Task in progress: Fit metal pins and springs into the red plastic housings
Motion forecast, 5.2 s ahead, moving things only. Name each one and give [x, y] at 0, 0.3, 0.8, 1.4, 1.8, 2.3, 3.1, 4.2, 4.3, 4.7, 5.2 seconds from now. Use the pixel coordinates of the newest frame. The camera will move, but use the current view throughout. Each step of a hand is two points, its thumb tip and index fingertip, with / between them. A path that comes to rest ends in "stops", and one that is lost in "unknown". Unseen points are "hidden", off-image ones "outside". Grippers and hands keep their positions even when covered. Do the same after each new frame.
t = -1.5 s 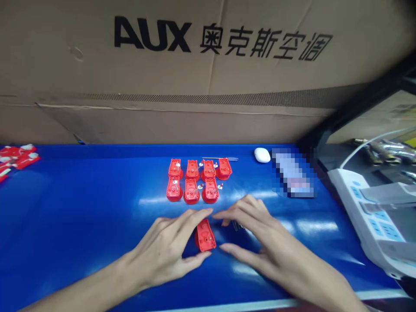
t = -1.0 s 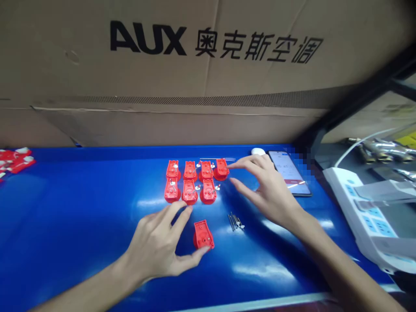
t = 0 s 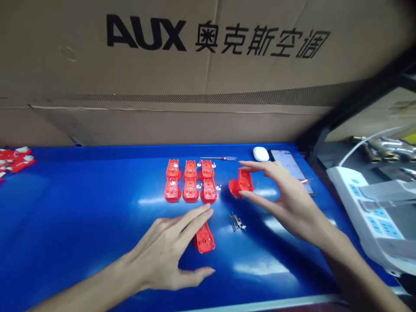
red plastic housing: [242, 184] [244, 215] [223, 230] stops
left hand: [206, 268]/[213, 212] [205, 265]/[213, 210] [203, 248]/[209, 218] [198, 245]/[211, 214] [201, 248]/[209, 212] [202, 247]/[210, 212] [203, 249]/[210, 212] stops
right hand: [245, 194]/[243, 166] [249, 233]/[242, 198] [229, 246]/[215, 213] [227, 245]/[216, 211] [241, 234]/[234, 207] [240, 228]/[236, 215] [236, 230]/[230, 215] [237, 229]/[230, 216] [236, 230]/[231, 216] [236, 230]/[232, 215] [235, 230]/[228, 215]

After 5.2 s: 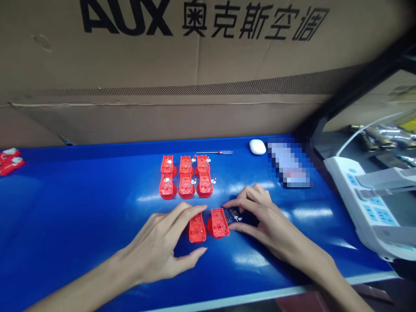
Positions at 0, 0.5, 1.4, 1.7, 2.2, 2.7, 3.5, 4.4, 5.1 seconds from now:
thin metal pin: hidden hidden [227, 215] [229, 218] [197, 235] [189, 218] [189, 216] [171, 212] hidden
thin metal pin: hidden hidden hidden hidden hidden [226, 214] [225, 214] [224, 229] [223, 230]
left hand: [199, 247]/[205, 208] [200, 248]/[206, 209] [199, 249]/[205, 208] [195, 249]/[199, 217] [198, 233]/[201, 243] [191, 219]/[189, 226] [191, 219]/[188, 223] [189, 216]/[192, 211] [205, 242]/[199, 213]
right hand: [231, 225]/[224, 210] [231, 224]/[225, 208] [232, 224]/[227, 210] [236, 228]/[231, 209] [210, 256]/[204, 231] [232, 221]/[226, 207] [227, 220]/[226, 207] [233, 231]/[228, 227] [234, 237]/[229, 231]

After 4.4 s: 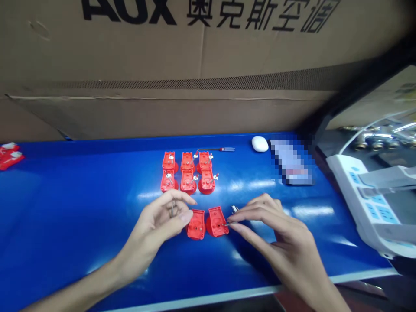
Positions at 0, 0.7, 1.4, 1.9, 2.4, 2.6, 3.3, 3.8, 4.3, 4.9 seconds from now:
red plastic housing: [196, 224] [195, 224] [198, 229] [197, 232] [198, 236] [199, 242] stops
red plastic housing: [217, 222] [217, 222] [218, 226] [218, 228] [219, 231] [219, 235] [217, 233] [214, 229] stops
thin metal pin: [226, 225] [225, 226] [225, 232] [224, 231] [228, 237] [229, 241] [225, 238] [223, 233] stops
left hand: [191, 212]/[193, 207] [207, 238]/[200, 210] [216, 244]/[216, 213] [217, 246]/[216, 217] [218, 249]/[217, 219] [217, 249]/[217, 221] [210, 241]/[214, 223] [209, 236]/[212, 220] stops
right hand: [235, 227]/[230, 223] [236, 233]/[230, 227] [237, 241]/[233, 235] [236, 240]/[230, 234] [241, 244]/[239, 250] [242, 248]/[242, 258] [234, 246]/[236, 254] [240, 255]/[225, 241] [244, 254]/[226, 239] [233, 243]/[237, 257]

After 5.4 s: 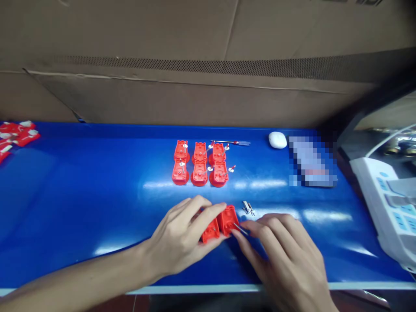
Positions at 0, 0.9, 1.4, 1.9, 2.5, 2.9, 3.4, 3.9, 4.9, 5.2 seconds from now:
red plastic housing: [209, 230] [208, 216] [210, 212] [213, 211] [213, 211] [211, 217] [212, 233] [212, 234] [213, 238] [214, 237]
red plastic housing: [228, 220] [233, 214] stops
thin metal pin: hidden hidden hidden hidden [256, 221] [230, 237] [223, 233] [223, 232] [224, 237] [225, 237]
thin metal pin: [240, 229] [243, 217] stops
left hand: [224, 233]/[225, 208] [218, 232]/[219, 201] [222, 231]/[222, 193] [209, 256]/[224, 198] [215, 231]/[221, 194] [208, 222]/[223, 201] [207, 230]/[233, 211] [206, 230]/[233, 214] [209, 233]/[232, 221] [211, 235]/[232, 223]
right hand: [242, 231]/[243, 229] [239, 227]/[235, 201] [241, 226]/[237, 200] [221, 248]/[210, 232] [268, 241]/[267, 236] [257, 253]/[241, 241] [249, 248]/[232, 237] [243, 247]/[232, 234] [233, 239]/[231, 241] [233, 237]/[239, 252]

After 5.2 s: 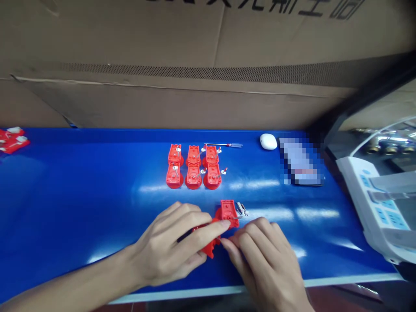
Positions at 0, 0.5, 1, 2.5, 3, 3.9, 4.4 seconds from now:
red plastic housing: [207, 240] [206, 227] [203, 215] stops
thin metal pin: [219, 239] [219, 235] [208, 220] stops
left hand: [204, 238]/[224, 225] [202, 229]/[220, 211] [202, 223]/[215, 201] [207, 229]/[213, 199] [187, 211]/[190, 225] [206, 224]/[214, 199] [205, 224]/[214, 200]
right hand: [227, 239]/[232, 253] [257, 238]/[248, 229] [237, 230]/[236, 198] [235, 228]/[231, 198] [257, 216]/[254, 198] [247, 213]/[241, 202] [250, 212]/[243, 202]

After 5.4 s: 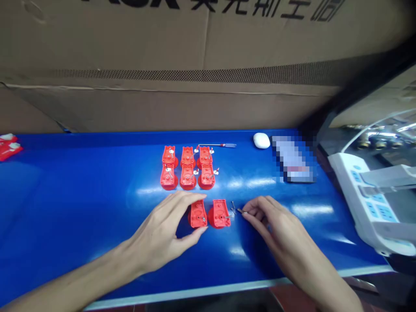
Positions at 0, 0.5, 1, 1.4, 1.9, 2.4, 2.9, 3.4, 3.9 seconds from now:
small spring part with white cap: [241, 211] [251, 212] [202, 252] [200, 242] [193, 225] [194, 222] stops
small spring part with red tip: hidden hidden hidden [216, 243] [239, 216] [235, 216] [234, 215] [236, 217] [235, 220]
left hand: [200, 224]/[206, 199] [198, 236]/[203, 222] [199, 264]/[214, 241] [199, 241]/[203, 241] [195, 227]/[199, 224] stops
right hand: [248, 211]/[246, 216] [256, 219]/[253, 215] unknown

